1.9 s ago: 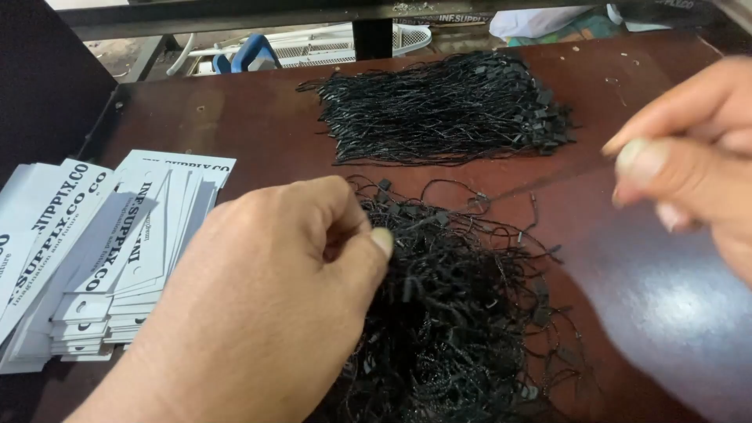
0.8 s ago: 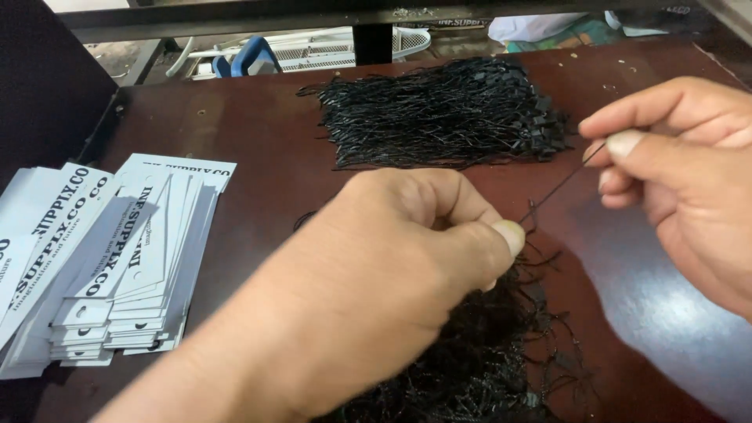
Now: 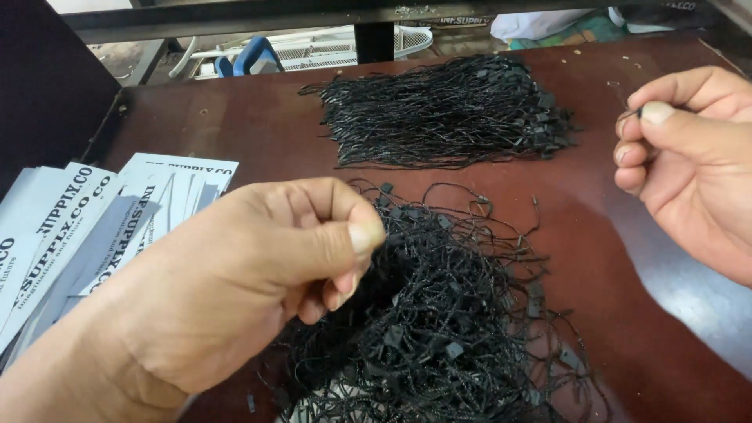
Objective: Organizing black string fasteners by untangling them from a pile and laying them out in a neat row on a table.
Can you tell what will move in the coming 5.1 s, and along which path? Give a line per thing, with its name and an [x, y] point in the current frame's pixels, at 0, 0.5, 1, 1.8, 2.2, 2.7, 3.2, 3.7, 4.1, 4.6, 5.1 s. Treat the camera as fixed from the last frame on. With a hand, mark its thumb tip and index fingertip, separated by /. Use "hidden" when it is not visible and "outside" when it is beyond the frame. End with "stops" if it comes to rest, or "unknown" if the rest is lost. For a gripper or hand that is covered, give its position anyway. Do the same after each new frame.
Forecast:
black string fastener: [499, 179] [449, 103] [446, 103] hidden hidden hidden hidden hidden hidden hidden hidden
black string fastener: hidden hidden hidden hidden hidden [509, 275] [527, 283] [552, 213] [530, 169] [552, 199] [482, 176]
left hand: [378, 234]/[361, 254] [318, 119]/[331, 135] [332, 121]/[339, 131] [428, 180]/[432, 191] [420, 221]/[427, 235] [418, 222]/[425, 231] [418, 224]/[430, 237] [576, 228]/[588, 238] [513, 192]/[506, 213] [486, 266]/[474, 333] [354, 191]/[355, 211]
right hand: [642, 119]/[646, 100] [576, 84]/[575, 88] [557, 76]/[554, 79] [520, 241]/[504, 233] [499, 210]/[483, 202] [544, 279]/[526, 271] [566, 272]/[582, 279] [569, 170]/[563, 157] [609, 123]/[603, 136] [653, 125]/[647, 141] [609, 164]/[607, 150]

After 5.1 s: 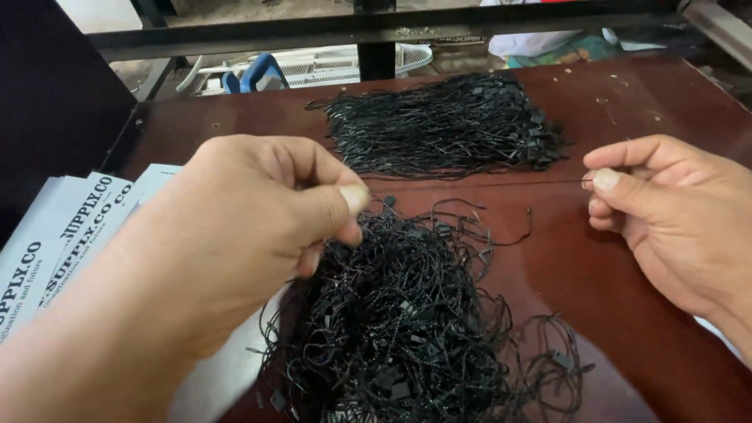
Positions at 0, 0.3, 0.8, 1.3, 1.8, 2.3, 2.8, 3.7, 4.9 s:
black string fastener: [476, 186] [453, 132] [441, 85] [430, 74] [430, 80] hidden hidden hidden hidden
black string fastener: hidden hidden hidden hidden hidden hidden [474, 261] [473, 214] [553, 145]
left hand: [357, 199]/[358, 217] [326, 148]/[339, 168] [336, 105]/[335, 120] [335, 95]/[338, 101] [330, 100]/[337, 104] [442, 247]/[433, 248] [392, 243]/[413, 246] [443, 232]/[449, 236] [418, 266]/[438, 278]
right hand: [596, 175]/[594, 162] [572, 116]/[582, 110] [546, 64]/[550, 82] [515, 52]/[521, 56] [520, 60]/[522, 60] [494, 269]/[483, 261] [506, 254]/[505, 262] [509, 172]/[515, 147] [693, 38]/[717, 12]

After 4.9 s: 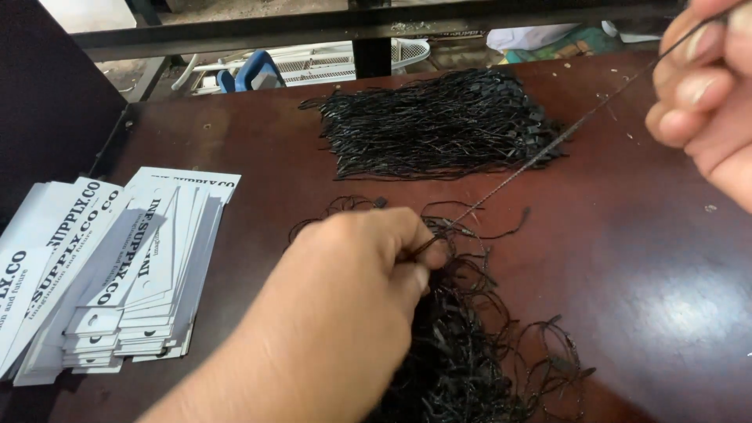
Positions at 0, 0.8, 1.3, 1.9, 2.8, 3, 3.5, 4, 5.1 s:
black string fastener: [552, 145] [566, 193] [455, 178] [468, 147] [441, 161] [447, 144] [440, 110] [438, 111] hidden
left hand: [413, 271]/[433, 284] [583, 209]/[591, 258] [332, 187]/[337, 218] [442, 117]/[427, 156] [334, 144]/[318, 180] [332, 150]/[344, 159] [331, 131]/[338, 125] [323, 130]/[332, 122] [367, 231]/[376, 240]
right hand: [697, 31]/[723, 3] [604, 101]/[576, 76] [585, 166]/[561, 157] [484, 178]/[476, 180] [566, 177]/[544, 187] [567, 148]/[543, 130] [548, 93]/[546, 91] [566, 87]/[557, 70] [522, 258]/[513, 255]

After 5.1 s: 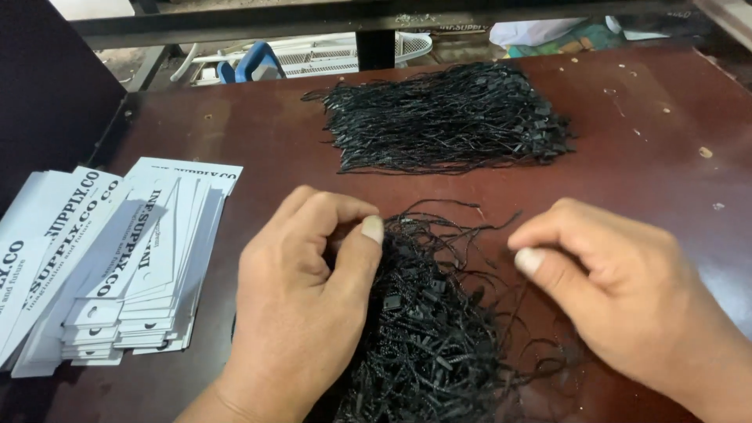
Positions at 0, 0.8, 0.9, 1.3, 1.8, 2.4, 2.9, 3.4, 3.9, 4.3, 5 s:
black string fastener: hidden [506, 250] [509, 254] [497, 247] [540, 198] [521, 187] [541, 231] [521, 206] [574, 195] [586, 198] [500, 182]
left hand: [368, 226]/[377, 235] [411, 226]/[410, 204] [447, 230]/[428, 201] [550, 260]/[548, 212] [433, 229]/[430, 204] [453, 239]/[462, 249] [451, 304]/[452, 331] [385, 249]/[399, 224] [565, 252]/[524, 196] [629, 215]/[602, 240] [371, 212]/[378, 242]
right hand: [525, 256]/[516, 252] [534, 258]/[545, 232] [520, 258]/[542, 247] [525, 227]/[507, 204] [646, 111]/[615, 103] [593, 117]/[590, 108] [643, 138]/[643, 137] [670, 140]/[670, 140] [647, 147]/[651, 145] [608, 165]/[611, 167] [637, 143]/[635, 140]

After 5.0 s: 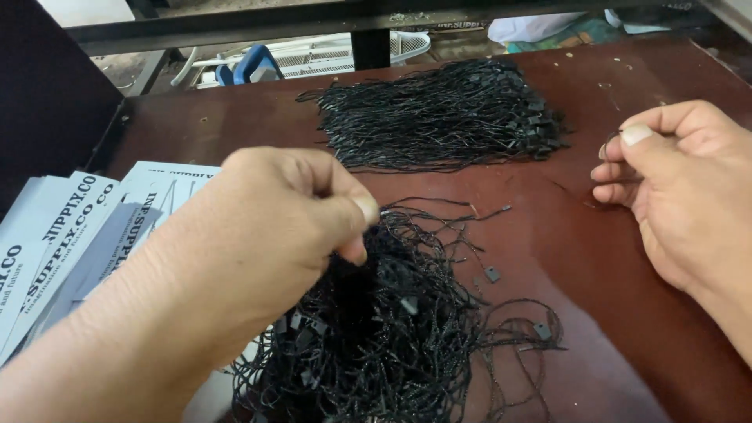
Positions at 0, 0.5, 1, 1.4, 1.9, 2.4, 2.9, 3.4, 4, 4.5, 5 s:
black string fastener: [493, 176] [501, 182] [456, 138] [441, 96] [432, 105] hidden hidden hidden hidden hidden hidden
black string fastener: hidden hidden hidden hidden hidden hidden hidden hidden [461, 246] [484, 194] [458, 143]
left hand: [363, 209]/[369, 239] [512, 203]/[509, 222] [331, 148]/[344, 156] [328, 108]/[331, 120] [321, 122]/[333, 127] [235, 106]/[231, 72] [276, 119]/[288, 95] [387, 212]/[394, 202] [385, 205]/[393, 207] [539, 211]/[537, 181] [342, 147]/[356, 168]
right hand: [633, 134]/[631, 131] [528, 149]/[529, 142] [579, 114]/[585, 111] [554, 73]/[556, 74] [540, 90]/[535, 82] [591, 52]/[588, 62] [587, 94]/[558, 88] [487, 243]/[470, 224] [494, 239]/[512, 257] [510, 168]/[497, 153] [571, 134]/[573, 117]

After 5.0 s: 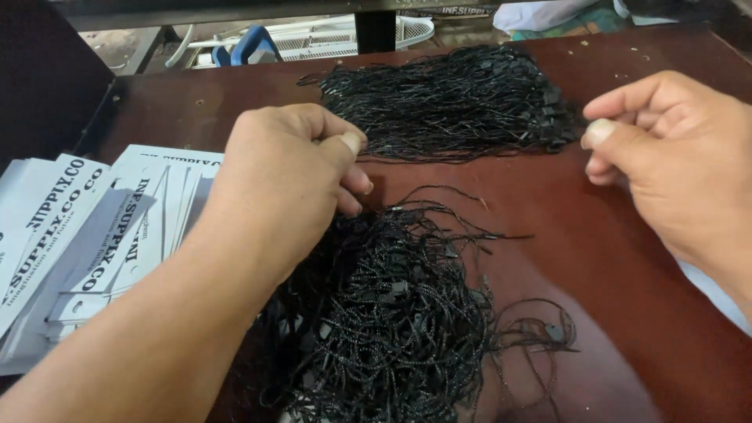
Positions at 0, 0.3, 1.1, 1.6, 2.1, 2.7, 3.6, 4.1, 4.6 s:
black string fastener: [474, 135] [465, 87] hidden hidden hidden hidden hidden hidden hidden
black string fastener: [523, 327] [523, 327] [523, 327] [515, 321] [523, 290] [507, 263] [519, 156] [466, 78] [449, 80]
left hand: [353, 136]/[366, 159] [345, 96]/[353, 111] [381, 104]/[388, 97] [441, 225]/[418, 241] [440, 220]/[430, 228] [442, 205]/[440, 212] [418, 188]/[424, 215] [350, 89]/[349, 110] [346, 99]/[349, 107]
right hand: [592, 130]/[594, 111] [588, 79]/[586, 81] [543, 194]/[535, 187] [551, 288]/[564, 298] [566, 242]/[545, 232] [541, 209]/[511, 207] [621, 114]/[619, 112] [580, 61]/[584, 58] [541, 65]/[547, 62]

